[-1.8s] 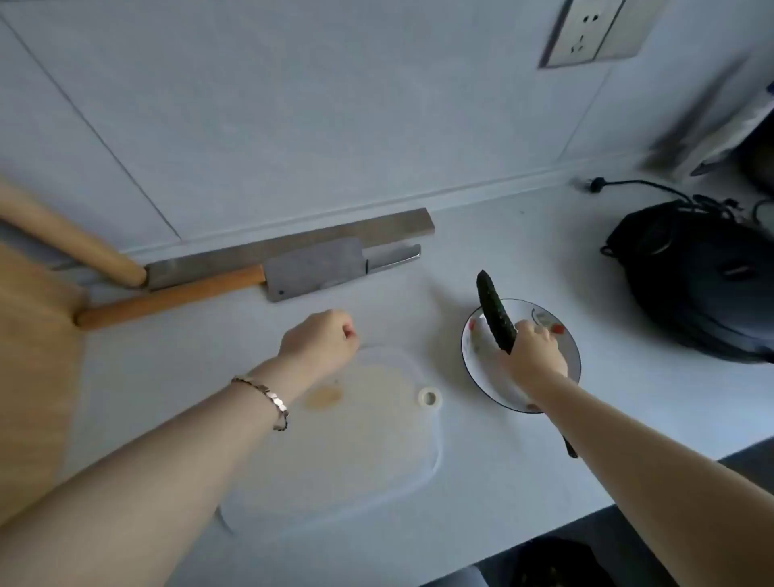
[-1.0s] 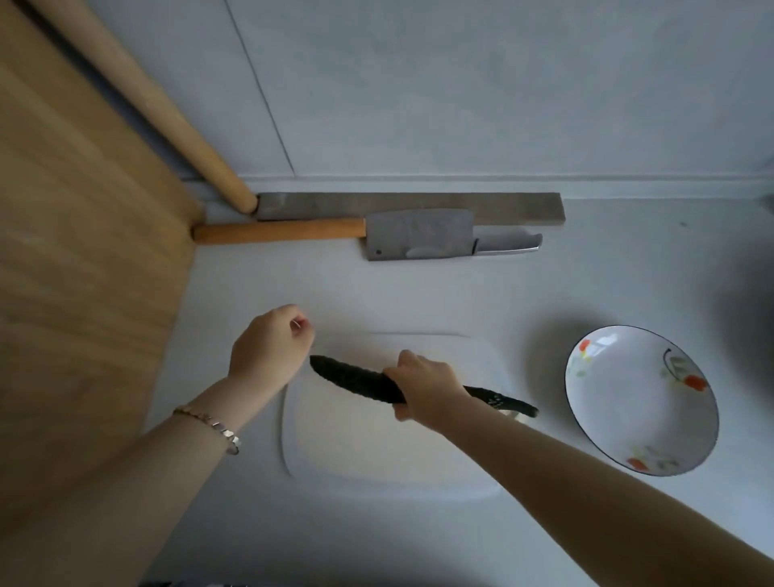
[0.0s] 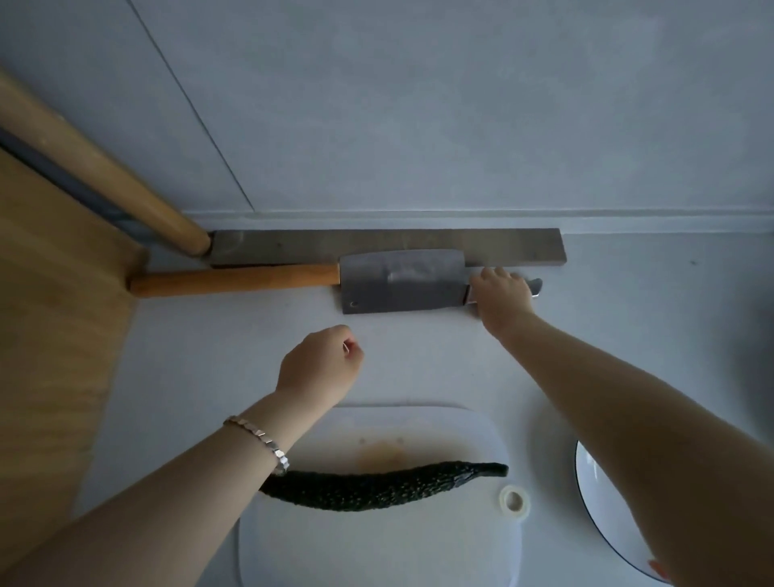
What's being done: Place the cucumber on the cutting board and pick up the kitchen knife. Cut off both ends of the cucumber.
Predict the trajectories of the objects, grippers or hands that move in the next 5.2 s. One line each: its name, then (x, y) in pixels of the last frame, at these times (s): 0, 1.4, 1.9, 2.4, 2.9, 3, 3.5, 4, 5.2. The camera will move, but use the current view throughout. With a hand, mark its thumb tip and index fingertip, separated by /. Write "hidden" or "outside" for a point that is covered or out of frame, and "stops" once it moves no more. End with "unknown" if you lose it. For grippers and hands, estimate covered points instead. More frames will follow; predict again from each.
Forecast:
long dark green cucumber: (380, 490) (367, 505) (364, 506) (347, 492) (329, 516) (325, 526) (360, 521) (357, 524) hidden
steel cleaver: (433, 282) (483, 535) (465, 506) (487, 514) (487, 512) (489, 513) (467, 509) (439, 513) (556, 464)
tapered cucumber stem end: hidden hidden outside outside outside outside outside outside (500, 490)
left hand: (352, 341)/(353, 348) (399, 505)/(407, 468) (392, 504)/(404, 471) (319, 451)/(301, 458) (305, 499)/(257, 477) (360, 526)/(354, 461) (380, 509)/(366, 473) (377, 506)/(367, 479) (455, 452)/(474, 437)
right hand: (487, 300)/(475, 279) (499, 524)/outside (478, 511)/(483, 567) (508, 503)/(519, 571) (503, 500)/(519, 571) (506, 500)/(518, 570) (485, 499)/(497, 575) (458, 514)/(479, 569) (564, 460)/(569, 527)

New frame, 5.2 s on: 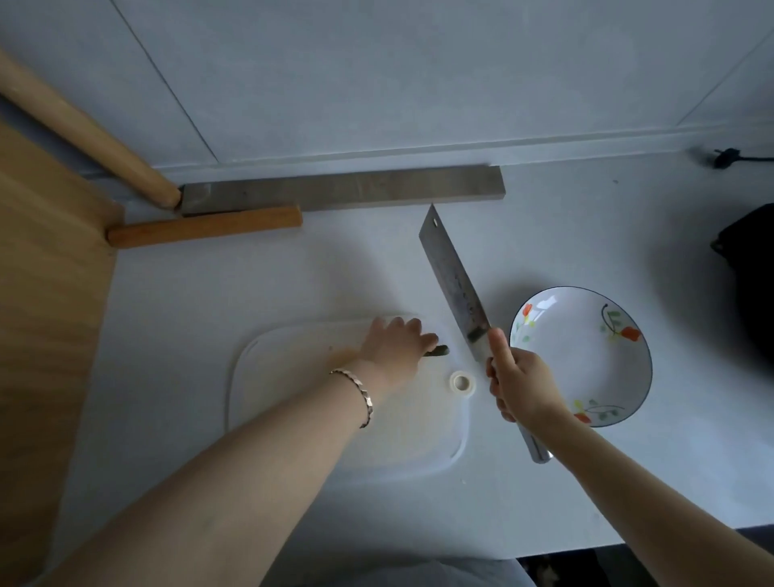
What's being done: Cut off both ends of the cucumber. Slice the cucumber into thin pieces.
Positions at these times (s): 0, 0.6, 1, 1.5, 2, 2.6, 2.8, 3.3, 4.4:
long dark green cucumber: hidden (317, 421) (332, 413) (340, 412) (338, 413) (337, 412) (336, 412) (335, 413) (325, 416)
steel cleaver: (473, 318) (452, 335) (446, 355) (437, 373) (429, 369) (429, 369) (424, 370) (423, 365) (406, 376)
tapered cucumber stem end: (434, 351) (348, 328) (344, 339) stops
left hand: (409, 347)/(426, 336) (340, 355)/(341, 333) (370, 407)/(388, 370) (386, 382)/(402, 350) (380, 406)/(402, 373) (393, 381)/(396, 356) (393, 381)/(396, 357) (388, 387)/(395, 367) (380, 387)/(387, 367)
right hand: (488, 327)/(493, 377) (470, 341)/(479, 391) (465, 359)/(472, 413) (454, 375)/(463, 433) (438, 377)/(449, 428) (444, 376)/(456, 428) (439, 379)/(452, 429) (434, 373)/(444, 422) (421, 391)/(448, 438)

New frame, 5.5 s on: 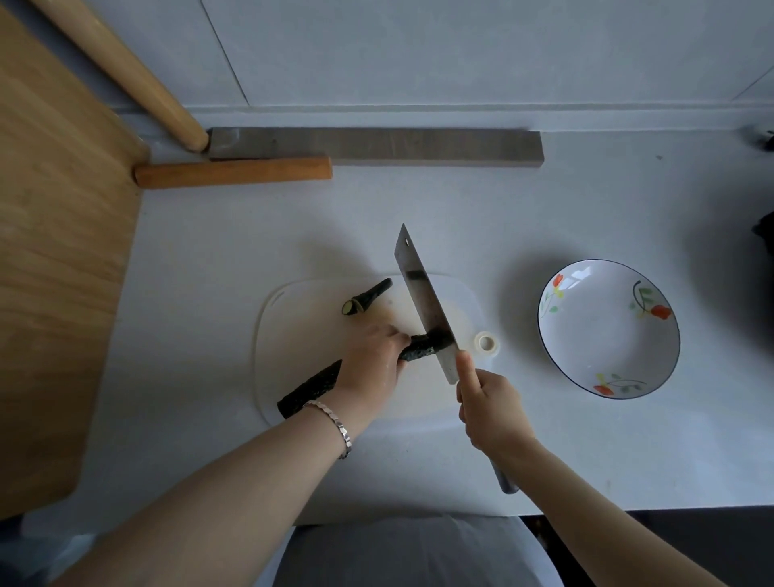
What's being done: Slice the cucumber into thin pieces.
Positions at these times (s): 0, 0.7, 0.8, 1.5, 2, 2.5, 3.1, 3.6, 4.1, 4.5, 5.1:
right hand: (455, 349)/(464, 398) (460, 344)/(465, 399) (456, 345)/(463, 397) (462, 342)/(471, 396) (453, 353)/(459, 403) (465, 346)/(474, 400) (471, 342)/(477, 394) (446, 347)/(453, 395) (468, 343)/(474, 395) (459, 344)/(466, 397) (446, 346)/(452, 394)

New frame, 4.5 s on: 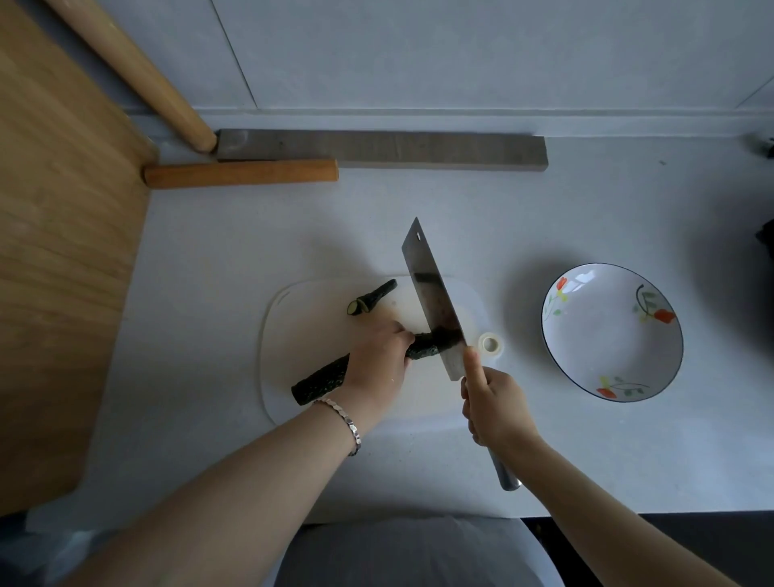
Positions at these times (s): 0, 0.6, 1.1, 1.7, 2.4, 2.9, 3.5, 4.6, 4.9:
long dark green cucumber: (359, 367) (356, 368) (359, 365) (356, 368) hidden hidden (335, 367) stops
steel cleaver: (447, 336) (438, 338) (452, 339) (436, 340) (470, 364) (440, 367) (472, 383) (451, 377) (451, 350)
bunch of thin cucumber slices: (456, 338) (456, 338) (456, 338) (456, 338) (462, 352) (450, 341) (442, 333) stops
left hand: (408, 350)/(410, 335) (403, 354)/(408, 342) (401, 357)/(409, 341) (400, 355)/(408, 344) (461, 326)/(460, 291) (463, 368)/(464, 306) (440, 311)/(443, 274) (361, 325)/(353, 316) (369, 311)/(371, 311)
right hand: (465, 346)/(471, 398) (451, 348)/(457, 396) (466, 347)/(474, 402) (445, 348)/(453, 395) (467, 380)/(513, 398) (457, 386)/(500, 396) (499, 382)/(541, 403) (466, 381)/(480, 433) (469, 354)/(480, 407)

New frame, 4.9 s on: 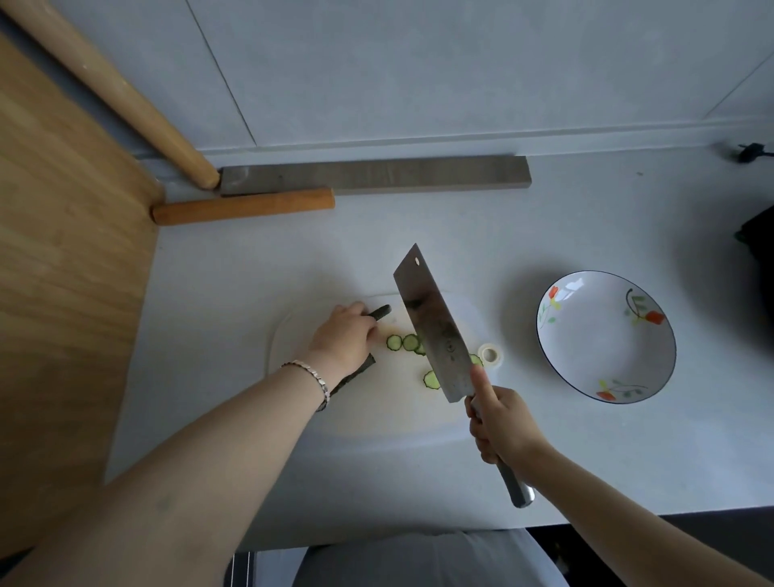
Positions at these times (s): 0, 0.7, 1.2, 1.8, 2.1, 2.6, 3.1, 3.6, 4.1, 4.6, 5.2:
long dark green cucumber: (340, 386) (323, 390) (334, 392) stops
steel cleaver: (450, 361) (435, 370) (419, 356) (407, 364) (410, 360) (405, 355) (414, 353) (396, 359) (397, 362) (405, 358) (404, 362)
tapered cucumber stem end: (374, 317) (307, 328) stops
left hand: (370, 329)/(372, 329) (359, 376)/(355, 346) (377, 374)/(375, 354) (381, 376)/(377, 366) (380, 377)/(374, 366) (380, 377)/(376, 364) (371, 381)/(370, 362) (372, 378)/(371, 363) stops
right hand: (467, 363)/(481, 414) (451, 369)/(464, 420) (435, 358)/(451, 408) (415, 365)/(432, 411) (421, 366)/(435, 413) (418, 360)/(435, 405) (427, 358)/(441, 405) (411, 367)/(432, 410) (409, 370)/(427, 412) (420, 364)/(437, 410) (416, 368)/(431, 412)

